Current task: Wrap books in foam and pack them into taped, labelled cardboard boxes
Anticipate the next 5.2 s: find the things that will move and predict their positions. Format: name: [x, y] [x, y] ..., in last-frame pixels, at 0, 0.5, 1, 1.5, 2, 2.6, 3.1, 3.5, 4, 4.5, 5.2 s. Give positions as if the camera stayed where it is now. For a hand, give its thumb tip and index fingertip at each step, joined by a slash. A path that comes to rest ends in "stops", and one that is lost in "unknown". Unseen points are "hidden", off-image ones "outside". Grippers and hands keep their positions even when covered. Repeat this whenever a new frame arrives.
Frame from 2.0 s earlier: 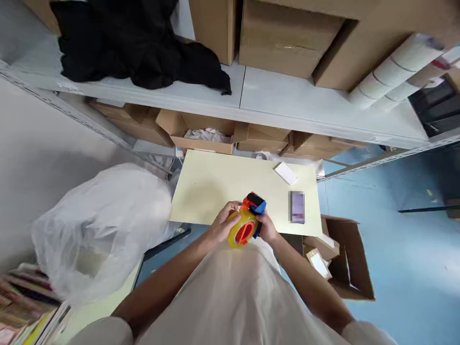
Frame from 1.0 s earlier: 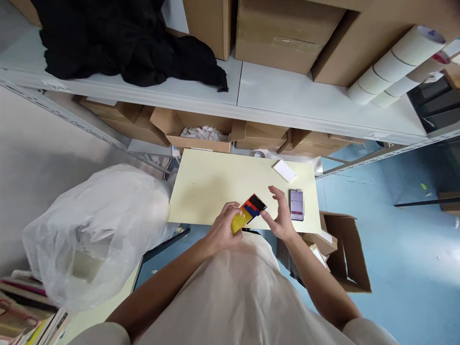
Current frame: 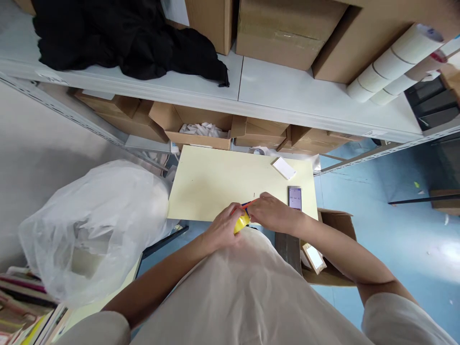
orange and blue tape dispenser with yellow tape: [243, 219] [244, 222] [240, 225] [241, 223] [240, 216] [242, 211] [251, 210] [254, 201] [254, 199] [249, 196] [272, 198]
left hand: [237, 231]/[248, 216] [244, 240]/[238, 215] [233, 243]/[231, 228] [232, 241]/[227, 224] [229, 234]/[223, 217] [218, 222]/[220, 205] [224, 225]/[225, 203] [226, 211]/[230, 193] [228, 221]/[230, 199] [223, 215]/[232, 196] [249, 202]/[255, 192]
right hand: [253, 217]/[254, 220] [267, 213]/[269, 218] [280, 220]/[281, 223] [279, 227]/[281, 228] [280, 208]/[281, 209] [285, 204]/[282, 205] [293, 203]/[289, 205] [283, 184]/[258, 188] [293, 187]/[258, 176] [260, 219]/[261, 197] [306, 214]/[291, 194]

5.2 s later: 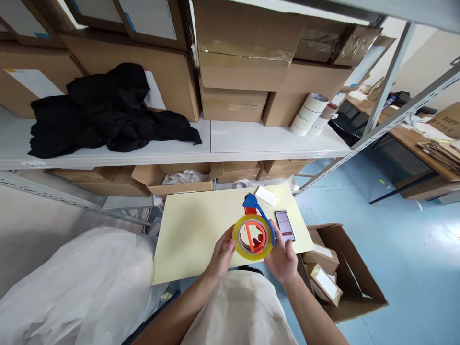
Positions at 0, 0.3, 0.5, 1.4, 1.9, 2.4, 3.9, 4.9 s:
orange and blue tape dispenser with yellow tape: [254, 230] [257, 219] [260, 202] [273, 134] stops
left hand: [234, 240]/[239, 227] [241, 221]/[247, 217] [252, 212]/[256, 210] [210, 244]/[209, 241] [208, 246]/[209, 238] [177, 332]/[172, 317] unknown
right hand: [286, 237]/[270, 221] [271, 233]/[261, 223] [266, 220]/[262, 211] [262, 144]/[268, 130] [257, 214]/[255, 204] [197, 281]/[194, 285] outside unknown

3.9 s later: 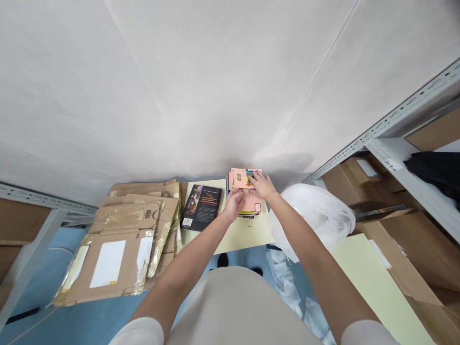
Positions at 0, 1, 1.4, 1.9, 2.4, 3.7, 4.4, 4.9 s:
small pink book with colourful cover picture: [246, 178] [241, 215] [291, 266] outside outside outside outside outside
left hand: [243, 191]/[240, 190] [231, 212]/[234, 215] [273, 253]/[275, 256] [365, 332]/[353, 332] outside/[405, 341] outside outside outside
right hand: [249, 189]/[248, 177] [244, 221]/[239, 211] [305, 251]/[298, 248] outside/[411, 340] outside outside outside outside

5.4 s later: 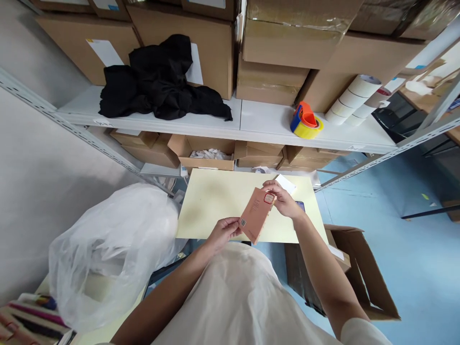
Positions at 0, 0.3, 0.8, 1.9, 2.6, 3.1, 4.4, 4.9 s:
orange and blue tape dispenser with yellow tape: [306, 121] [306, 121] [306, 121] [306, 121] [306, 121] [306, 121] [308, 136] [273, 211]
small pink book with colourful cover picture: [257, 215] [253, 208] [249, 206] [226, 203] [199, 183] stops
left hand: [243, 224]/[246, 223] [231, 221]/[235, 214] [233, 217]/[234, 220] [217, 207]/[218, 201] [195, 185]/[193, 184] [196, 184]/[195, 183] [307, 148]/[297, 136] [272, 217]/[267, 209]
right hand: [265, 199]/[262, 193] [260, 194]/[260, 195] [262, 195]/[258, 189] [233, 207]/[231, 195] [207, 186]/[205, 182] [207, 187]/[207, 183] unknown

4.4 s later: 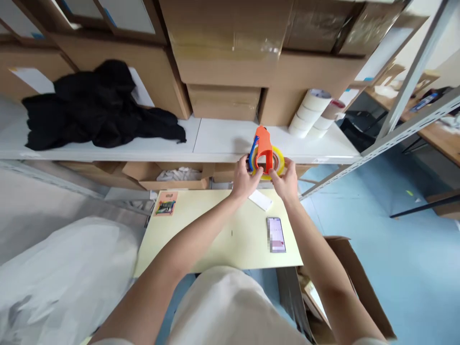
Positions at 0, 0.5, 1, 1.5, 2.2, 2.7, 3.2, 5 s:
orange and blue tape dispenser with yellow tape: [265, 156] [247, 235] stops
left hand: [261, 171]/[251, 159] [243, 245]/[238, 234] [244, 249]/[239, 238] [225, 261]/[224, 253] [41, 332]/[42, 321] [79, 288]/[62, 283] [52, 307]/[60, 296] outside

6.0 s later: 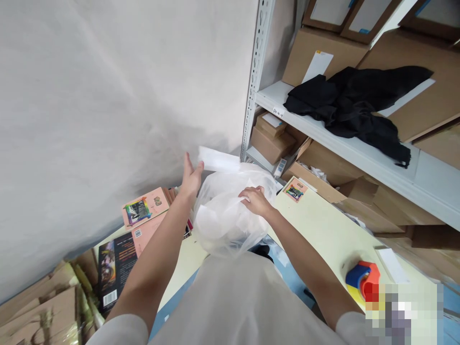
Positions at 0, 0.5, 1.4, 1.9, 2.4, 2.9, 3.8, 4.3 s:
long white foam sheet: [221, 163] [232, 189] [230, 135] [239, 119] [346, 201] [320, 224] [308, 226] [316, 231]
left hand: [200, 162]/[189, 156] [219, 188]/[222, 187] [200, 102]/[203, 107] [202, 76]/[202, 76] [304, 152]/[300, 153] [295, 207]/[292, 206] [268, 256]/[263, 242] [293, 235]/[297, 219]
right hand: [243, 198]/[239, 200] [250, 166]/[244, 172] [258, 183]/[258, 180] [317, 175]/[317, 172] [408, 247]/[396, 242] unknown

